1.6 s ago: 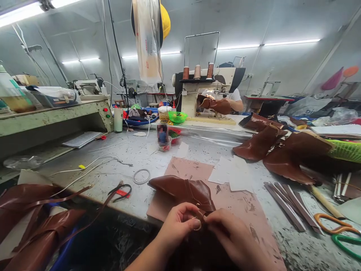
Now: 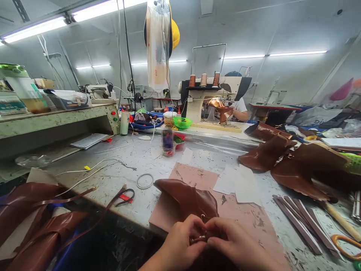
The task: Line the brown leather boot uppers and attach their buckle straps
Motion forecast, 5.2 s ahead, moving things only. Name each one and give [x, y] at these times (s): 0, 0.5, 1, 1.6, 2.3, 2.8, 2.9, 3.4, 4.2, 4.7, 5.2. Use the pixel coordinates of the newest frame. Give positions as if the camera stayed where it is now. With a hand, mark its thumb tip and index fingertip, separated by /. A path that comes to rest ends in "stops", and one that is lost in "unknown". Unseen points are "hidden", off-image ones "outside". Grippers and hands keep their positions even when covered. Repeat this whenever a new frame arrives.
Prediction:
brown leather boot upper with buckle strap: [197, 212] [197, 213] [197, 213] [197, 214] [197, 214] [197, 214] [197, 214] [198, 212] [199, 215] [201, 219] [199, 214]
left hand: [206, 247]/[205, 236] [206, 243]/[205, 240] [205, 235]/[204, 238] [208, 240]/[206, 241] [209, 238]/[204, 238] [199, 225]/[199, 233] [198, 224]/[199, 231] [207, 246]/[201, 230] [208, 238]/[204, 237] [198, 213]/[199, 223] [206, 226]/[204, 225]
right hand: [210, 241]/[202, 237] [207, 233]/[206, 238] [210, 240]/[206, 241] [216, 244]/[207, 242] [210, 238]/[206, 241] [203, 231]/[208, 246] [203, 235]/[207, 248] [219, 238]/[207, 235] [208, 231]/[211, 246] [207, 226]/[213, 245] [209, 230]/[206, 231]

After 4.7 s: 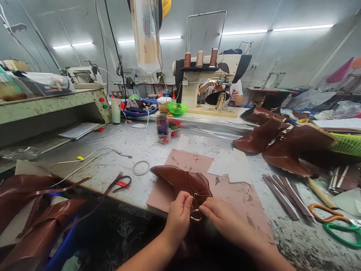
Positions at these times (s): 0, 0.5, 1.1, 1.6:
left hand: [191, 194]/[192, 203] [198, 205]/[196, 204] [196, 212]/[194, 213] [194, 196]/[194, 207]
right hand: [199, 205]/[204, 220] [200, 208]/[198, 209] [203, 208]/[203, 208] [204, 208]/[199, 208]

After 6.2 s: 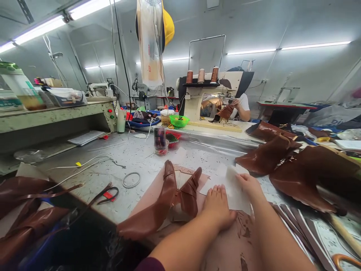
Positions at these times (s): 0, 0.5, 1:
white lining piece: [237, 190] [308, 246] [221, 242]
left hand: [237, 210]/[222, 187] [239, 215]/[224, 189] [213, 240]/[215, 222]
right hand: [232, 174]/[233, 179] [313, 254]/[315, 237] outside/[216, 267]

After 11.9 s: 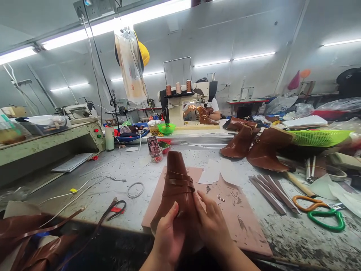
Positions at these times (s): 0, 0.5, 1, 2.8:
brown leather boot upper with buckle strap: [178, 197] [179, 201] [180, 201] [156, 203]
left hand: [179, 201]/[183, 193] [181, 209]/[193, 199] [177, 203]/[192, 195] [141, 198]/[151, 180]
right hand: [199, 212]/[197, 194] [203, 220]/[196, 195] [202, 222]/[193, 198] [223, 203]/[219, 201]

